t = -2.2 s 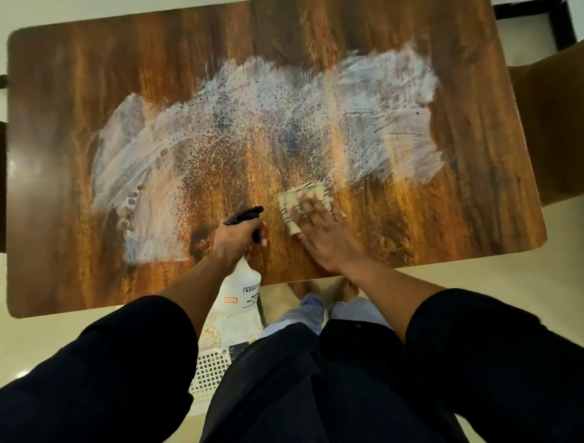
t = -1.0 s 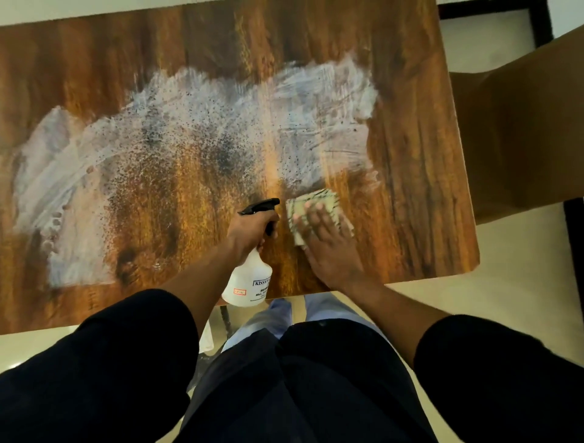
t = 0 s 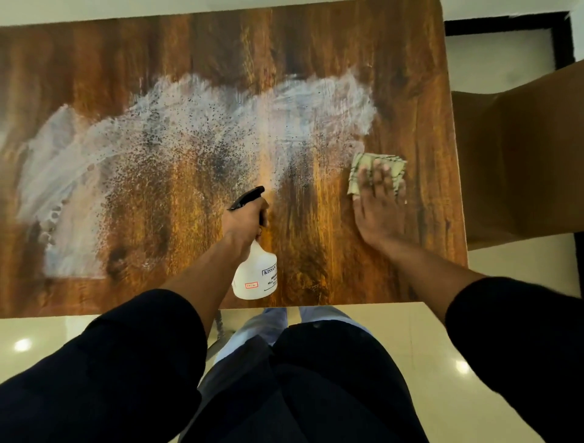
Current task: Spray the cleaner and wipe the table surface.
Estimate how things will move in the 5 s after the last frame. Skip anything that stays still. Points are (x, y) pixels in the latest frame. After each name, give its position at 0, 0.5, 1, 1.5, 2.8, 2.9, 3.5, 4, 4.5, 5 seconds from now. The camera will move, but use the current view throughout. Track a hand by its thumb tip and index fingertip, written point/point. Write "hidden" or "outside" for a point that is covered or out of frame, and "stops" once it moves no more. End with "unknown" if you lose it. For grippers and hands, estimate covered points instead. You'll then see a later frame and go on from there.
white spray bottle with black trigger: (253, 249) (232, 258) (224, 267) (193, 256) (167, 249) (175, 248) (228, 226) (273, 207) (286, 191) (287, 167)
folded beige checked cloth: (378, 177) (280, 176) (296, 153) (241, 183) (206, 195) (223, 185) (303, 178) (329, 164) (386, 125) (400, 112)
left hand: (264, 207)/(268, 207) (231, 212)/(235, 216) (227, 222)/(232, 228) (199, 209)/(203, 218) (180, 206)/(184, 213) (190, 205)/(194, 211) (245, 183)/(248, 193) (290, 167)/(293, 174) (306, 154)/(308, 158) (307, 129)/(308, 135)
right hand: (358, 194)/(368, 165) (266, 201)/(262, 169) (281, 175)/(285, 142) (241, 207)/(228, 179) (196, 227)/(189, 200) (215, 213)/(210, 184) (305, 206)/(295, 181) (319, 190)/(316, 163) (364, 146)/(371, 117) (387, 134)/(387, 102)

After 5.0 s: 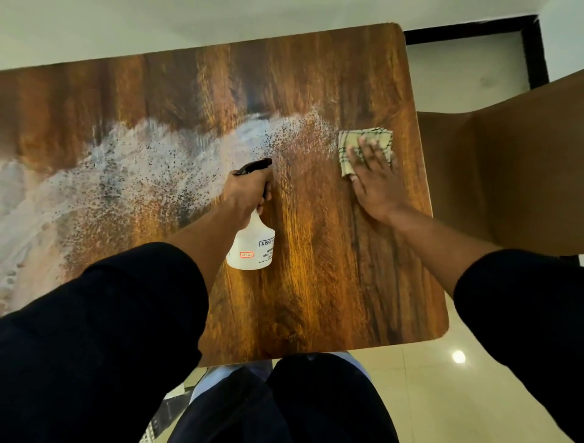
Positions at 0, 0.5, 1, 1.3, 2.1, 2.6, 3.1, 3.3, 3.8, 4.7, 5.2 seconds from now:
white spray bottle with black trigger: (252, 221) (254, 219) (241, 222) (238, 223) (233, 211) (239, 203) (227, 211) (211, 216) (193, 228) (167, 253) (157, 266)
folded beige checked cloth: (366, 153) (311, 167) (300, 156) (329, 126) (367, 90) (318, 109) (292, 116) (258, 129) (243, 133) (206, 195) (276, 155)
left hand: (270, 179)/(271, 187) (267, 178)/(271, 184) (254, 180)/(257, 185) (250, 179)/(254, 187) (244, 167)/(247, 174) (254, 160)/(256, 168) (237, 167)/(240, 175) (221, 173)/(224, 179) (199, 183)/(202, 190) (173, 208)/(176, 215) (163, 220)/(166, 229)
right hand: (355, 176)/(353, 143) (306, 195)/(299, 167) (289, 184)/(284, 151) (320, 149)/(316, 117) (349, 110)/(356, 79) (303, 130)/(308, 99) (273, 138)/(275, 106) (255, 155)/(246, 126) (228, 157)/(225, 127) (203, 224)/(194, 194) (257, 175)/(265, 145)

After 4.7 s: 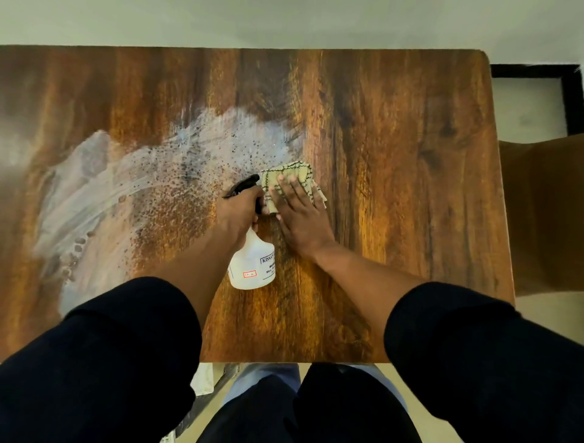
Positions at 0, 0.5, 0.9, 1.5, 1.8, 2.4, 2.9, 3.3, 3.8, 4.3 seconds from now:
white spray bottle with black trigger: (249, 239) (237, 252) (204, 249) (186, 240) (184, 238) (186, 231) (193, 225) (218, 218) (221, 219) (203, 230)
folded beige checked cloth: (289, 187) (363, 157) (242, 217) (238, 206) (234, 200) (230, 221) (293, 132) (270, 180) (314, 116) (329, 107)
left hand: (261, 195)/(264, 202) (248, 206)/(251, 215) (217, 205)/(218, 214) (197, 195)/(198, 205) (196, 195)/(197, 203) (197, 189)/(197, 196) (210, 182)/(208, 190) (231, 174)/(232, 182) (230, 175)/(231, 182) (201, 183)/(204, 177)
right hand: (281, 216)/(277, 185) (340, 175)/(352, 147) (230, 250)/(224, 220) (222, 235)/(222, 206) (227, 227)/(222, 200) (223, 252)/(217, 224) (278, 152)/(282, 125) (271, 209)/(260, 187) (300, 140)/(297, 110) (313, 128)/(313, 98)

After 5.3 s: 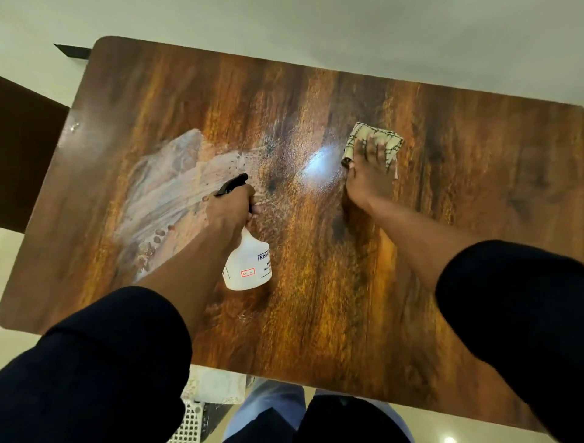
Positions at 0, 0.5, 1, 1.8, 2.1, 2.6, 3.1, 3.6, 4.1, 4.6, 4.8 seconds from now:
white spray bottle with black trigger: (244, 239) (209, 255) (200, 275) (178, 307) (181, 332) (175, 350) (167, 353) (198, 300) (220, 259) (221, 245) (213, 250)
folded beige checked cloth: (373, 149) (257, 227) (297, 201) (271, 238) (228, 304) (283, 274) (254, 277) (314, 205) (311, 176) (309, 143) (246, 181)
left hand: (249, 195)/(253, 195) (221, 210)/(225, 209) (216, 231)/(222, 225) (190, 261)/(194, 256) (197, 282)/(200, 292) (186, 298)/(190, 308) (180, 300)/(183, 308) (212, 248)/(214, 258) (236, 213)/(239, 222) (234, 201)/(237, 210) (225, 206)/(230, 213)
right hand: (353, 167)/(362, 137) (249, 258)/(246, 229) (280, 222)/(283, 191) (256, 262)/(256, 232) (233, 340)/(216, 314) (274, 300)/(269, 269) (258, 302)/(242, 275) (293, 226)/(296, 197) (308, 203)/(301, 176) (298, 164)/(297, 134) (242, 214)/(233, 187)

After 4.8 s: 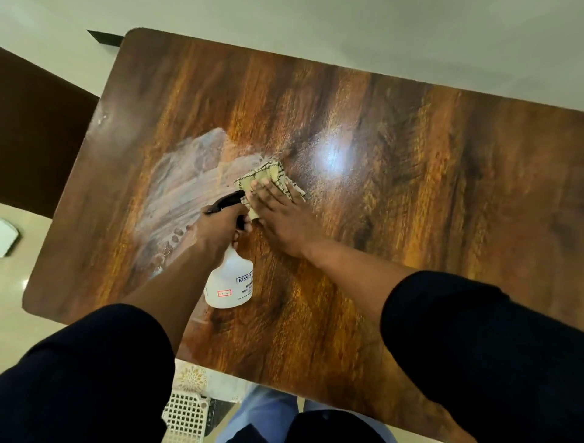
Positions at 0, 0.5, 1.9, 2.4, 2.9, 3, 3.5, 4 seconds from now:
white spray bottle with black trigger: (229, 256) (219, 258) (182, 261) (153, 274) (127, 287) (124, 291) (109, 307) (114, 315)
folded beige checked cloth: (267, 186) (357, 119) (207, 181) (227, 147) (238, 122) (241, 116) (118, 207) (230, 127)
left hand: (245, 211)/(249, 220) (232, 214)/(235, 221) (186, 215)/(191, 222) (149, 226)/(149, 215) (119, 238)/(120, 231) (117, 243)/(124, 244) (97, 260)/(108, 264) (105, 266)/(115, 270)
right hand: (261, 221)/(253, 192) (336, 138)/(346, 109) (214, 211)/(196, 181) (215, 170)/(215, 145) (230, 142)/(228, 117) (231, 136)/(233, 112) (128, 226)/(107, 208) (219, 150)/(219, 124)

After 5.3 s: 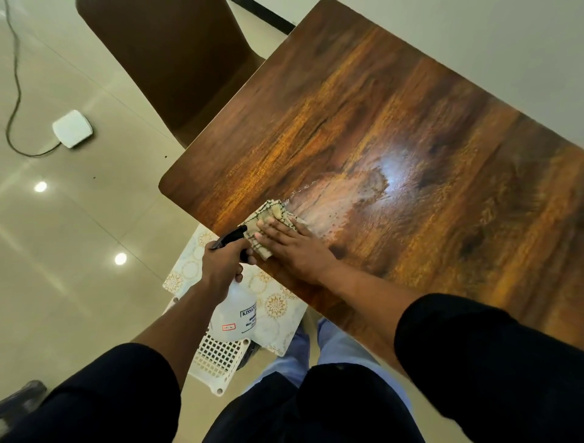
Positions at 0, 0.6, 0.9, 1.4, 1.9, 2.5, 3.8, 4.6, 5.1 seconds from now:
white spray bottle with black trigger: (232, 290) (237, 288) (247, 283) (267, 271) (257, 273) (242, 276) (347, 239) (346, 243) (335, 276)
folded beige checked cloth: (272, 227) (285, 257) (362, 228) (379, 243) (389, 183) (342, 180) (497, 181) (446, 170) (419, 224)
left hand: (246, 244)/(250, 250) (255, 244)/(257, 252) (270, 241)/(269, 249) (289, 229)/(289, 238) (274, 228)/(274, 236) (262, 230)/(265, 239) (369, 200)/(371, 210) (366, 204)/(367, 213) (358, 235)/(356, 243)
right hand: (277, 255)/(260, 230) (293, 288)/(270, 264) (354, 248)/(353, 219) (369, 264)/(369, 238) (367, 198)/(377, 173) (331, 200)/(333, 170) (472, 193)/(492, 171) (429, 182)/(438, 159) (402, 243)/(410, 215)

